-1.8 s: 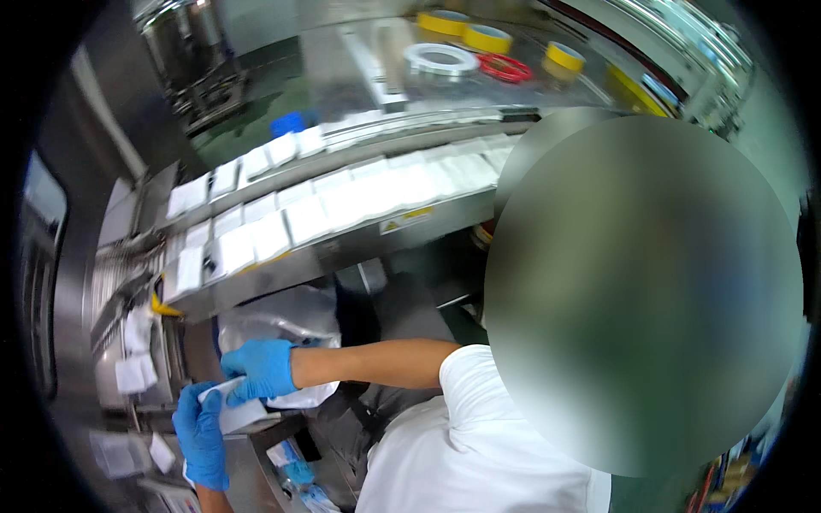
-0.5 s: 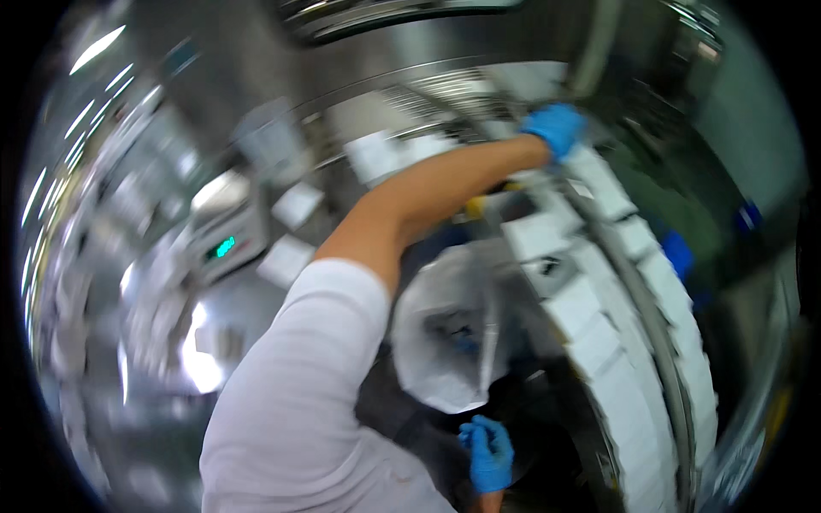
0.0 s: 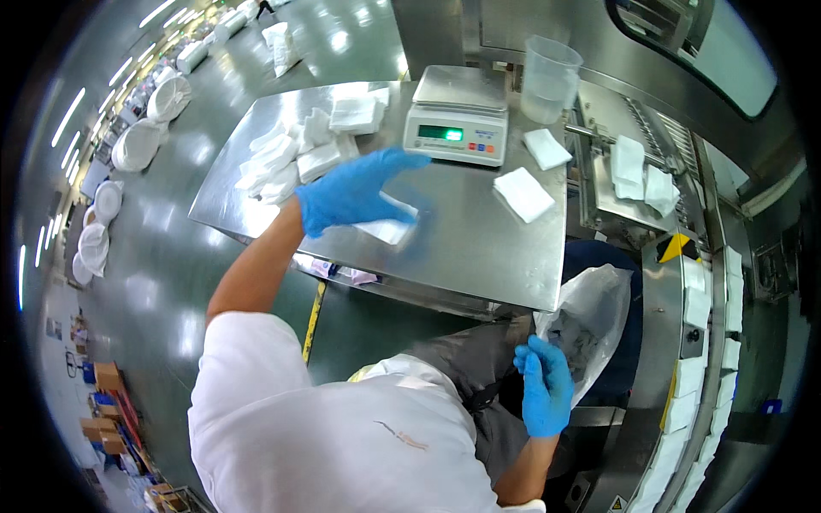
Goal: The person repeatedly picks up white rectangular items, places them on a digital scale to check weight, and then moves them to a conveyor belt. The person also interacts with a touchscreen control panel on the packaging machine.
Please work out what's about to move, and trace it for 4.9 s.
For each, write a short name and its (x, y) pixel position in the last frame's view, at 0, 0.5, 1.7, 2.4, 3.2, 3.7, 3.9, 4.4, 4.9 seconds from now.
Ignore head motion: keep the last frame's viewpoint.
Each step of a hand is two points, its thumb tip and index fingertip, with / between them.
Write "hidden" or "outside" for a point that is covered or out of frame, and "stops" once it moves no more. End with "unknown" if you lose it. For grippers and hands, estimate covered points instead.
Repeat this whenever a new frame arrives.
white folded wipe stack: (389, 218) (391, 222) (465, 85) (449, 79) (540, 140) (488, 96) (471, 93) stops
white folded wipe stack: hidden (406, 249) (372, 233) stops
left hand: (410, 218)/(426, 162) (392, 252)/(417, 197) (470, 72)/(459, 49) (450, 95)/(457, 86) (520, 151)/(535, 136) (486, 99)/(496, 87) (467, 86)/(468, 76) (467, 83)/(484, 58) (456, 97)/(482, 82)
right hand: (531, 359)/(532, 343) (428, 268)/(455, 237) (379, 260)/(392, 223) (408, 270)/(430, 234) (529, 167)/(538, 157) (547, 194)/(557, 181) (539, 216)/(546, 204) (545, 275)/(552, 261) (534, 294)/(544, 279)

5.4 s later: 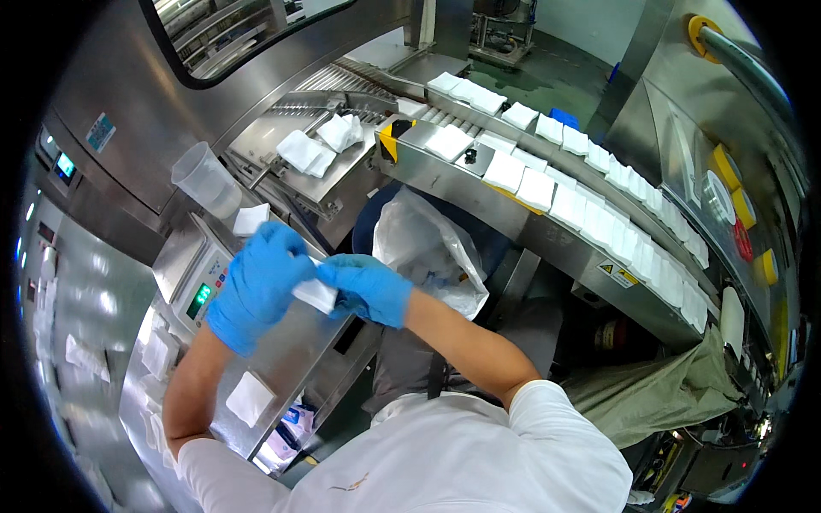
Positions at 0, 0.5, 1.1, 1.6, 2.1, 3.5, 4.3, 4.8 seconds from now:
white folded wipe stack: (314, 291) (461, 119) hidden hidden hidden hidden hidden hidden
white folded wipe stack: (250, 399) hidden hidden (266, 346) (184, 255) (286, 302) (333, 304) (333, 304)
white folded wipe stack: hidden hidden hidden hidden hidden hidden (159, 358) (166, 341)
left hand: (296, 274)/(300, 263) (295, 357)/(280, 310) (288, 411)/(254, 382) (263, 354)/(260, 335) (182, 248)/(172, 238) (286, 310)/(290, 282) (271, 301)/(260, 277) (179, 356)/(156, 325)
right hand: (326, 259)/(311, 273) (468, 115)/(470, 115) (433, 127)/(437, 124) (310, 360)/(294, 334) (369, 340)/(361, 323) (370, 313)/(365, 292) (374, 274)/(375, 256) (360, 303)/(348, 286)

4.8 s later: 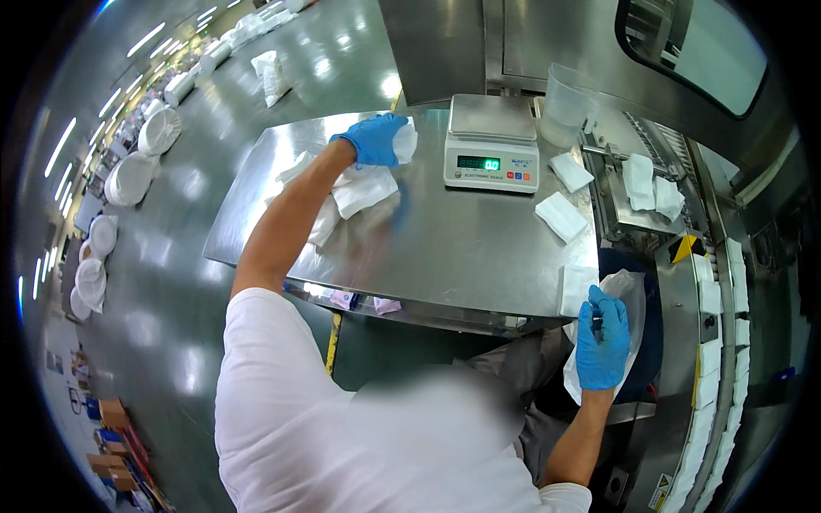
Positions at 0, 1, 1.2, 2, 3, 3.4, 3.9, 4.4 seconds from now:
white folded wipe stack: (403, 141) (399, 137) (402, 141) (406, 138) (491, 141) (549, 275) (546, 234) (496, 117)
white folded wipe stack: hidden hidden hidden hidden (458, 144) (502, 261) (407, 231) (459, 271)
white folded wipe stack: hidden hidden hidden hidden (470, 142) (518, 259) (418, 225) hidden
white folded wipe stack: hidden hidden hidden hidden (478, 142) (530, 260) (426, 220) hidden
left hand: (397, 161)/(404, 122) (392, 144)/(399, 124) (395, 149)/(400, 126) (408, 158)/(404, 125) (474, 172)/(475, 123) (512, 295)/(542, 238) (425, 246)/(419, 215) (463, 295)/(476, 235)
right hand: (588, 310)/(595, 291) (584, 307)/(589, 289) (578, 303)/(583, 286) (572, 301)/(577, 282) (512, 198)/(491, 180) (558, 270)/(537, 256) (573, 216)/(558, 214) (516, 104)/(528, 104)

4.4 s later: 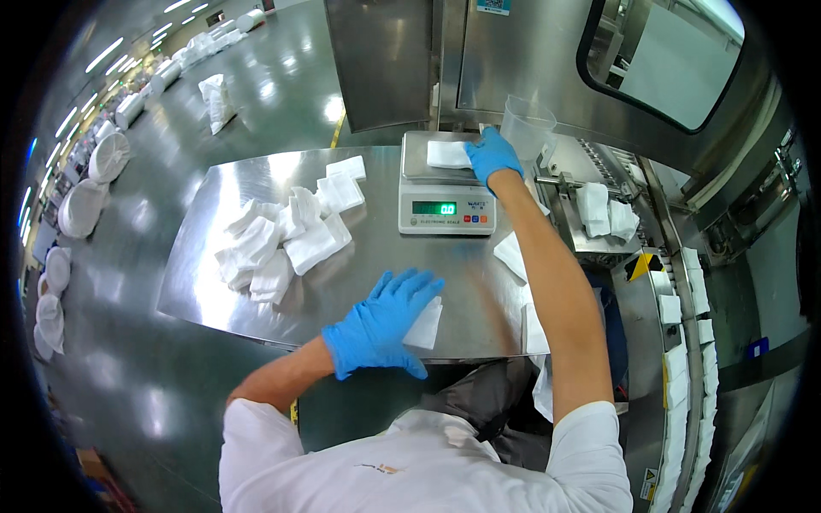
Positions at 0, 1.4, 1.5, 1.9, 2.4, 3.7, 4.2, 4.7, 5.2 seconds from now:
white folded wipe stack: (449, 155) (525, 178) (532, 193) (527, 218) (446, 147) (441, 156) (609, 337) (622, 370) (698, 303)
left hand: (428, 346)/(436, 286) (519, 192)/(521, 171) (527, 206)/(530, 185) (521, 230)/(526, 210) (437, 147)/(447, 131) (434, 166)/(443, 149) (590, 316)/(633, 302) (615, 377)/(622, 363) (509, 347)/(518, 315)
right hand: (469, 139)/(481, 138) (532, 194)/(528, 184) (532, 217)/(532, 201) (519, 243)/(525, 230) (535, 275)/(540, 258) (592, 383)/(588, 372) (623, 346)/(617, 338) (623, 391)/(624, 375) (708, 306)/(700, 315)

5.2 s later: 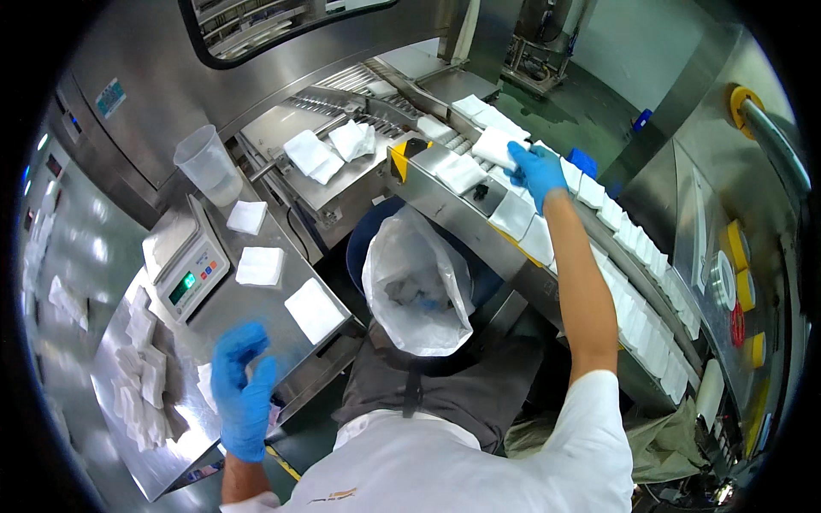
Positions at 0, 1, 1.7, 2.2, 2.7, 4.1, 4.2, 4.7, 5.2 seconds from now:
white folded wipe stack: hidden (235, 372) (163, 324) (181, 223) (181, 223) (177, 220) (173, 220) (174, 225) (175, 229)
thin white folded wipe stack: (260, 265) (260, 265) (260, 265) (260, 265) (260, 265) (271, 251) (266, 251) (205, 205) (148, 197)
left hand: (267, 363)/(252, 334) (253, 390)/(225, 342) (162, 345)/(151, 323) (176, 203)/(167, 204) (181, 210)/(168, 198) (182, 221)/(176, 210) (176, 220)/(169, 205) (192, 232)/(187, 202) (137, 210)/(135, 203)
right hand: (511, 141)/(512, 155) (305, 358)/(299, 337) (269, 374)/(256, 352) (330, 381)/(319, 359) (357, 379)/(348, 363) (278, 251)/(298, 219) (268, 259)/(291, 224) (206, 218)/(221, 188) (160, 215)/(171, 204)

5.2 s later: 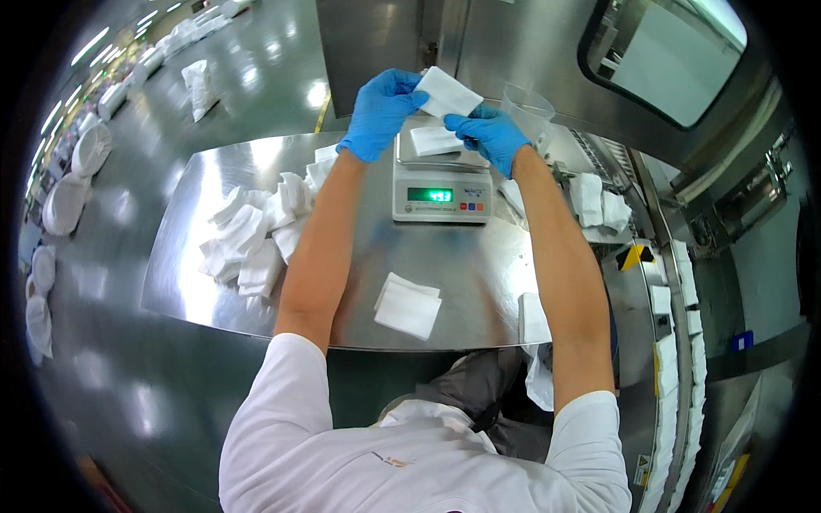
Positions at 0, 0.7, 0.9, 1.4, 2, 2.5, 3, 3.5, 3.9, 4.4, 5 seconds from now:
white folded wipe stack: (435, 141) (435, 141) (435, 141) (443, 144) (538, 180) (677, 266) hidden hidden hidden hidden hidden
white folded wipe stack: (408, 309) (408, 309) (408, 309) (408, 309) (408, 309) (408, 309) (408, 309) (408, 309) (411, 305) (432, 311) (430, 137)
thin white folded wipe stack: (448, 95) (437, 95) (435, 95) (440, 110) (469, 130) (503, 191) (516, 227) (513, 238) stops
left hand: (425, 93)/(423, 84) (415, 96)/(413, 89) (415, 96)/(413, 88) (422, 112)/(423, 110) (449, 130)/(455, 122) (487, 179)/(489, 173) (501, 218)/(495, 213) (431, 313)/(448, 272) (404, 332)/(410, 273) (416, 302)/(420, 267) (423, 128)/(405, 116)
right hand: (447, 121)/(450, 119) (437, 122)/(443, 113) (445, 121)/(450, 119) (471, 123)/(478, 132) (557, 171)/(551, 172) (683, 264)/(681, 267) (679, 277)/(681, 272) (546, 358)/(546, 339) (418, 320)/(440, 283) (439, 319)/(444, 289) (529, 240)/(536, 232)

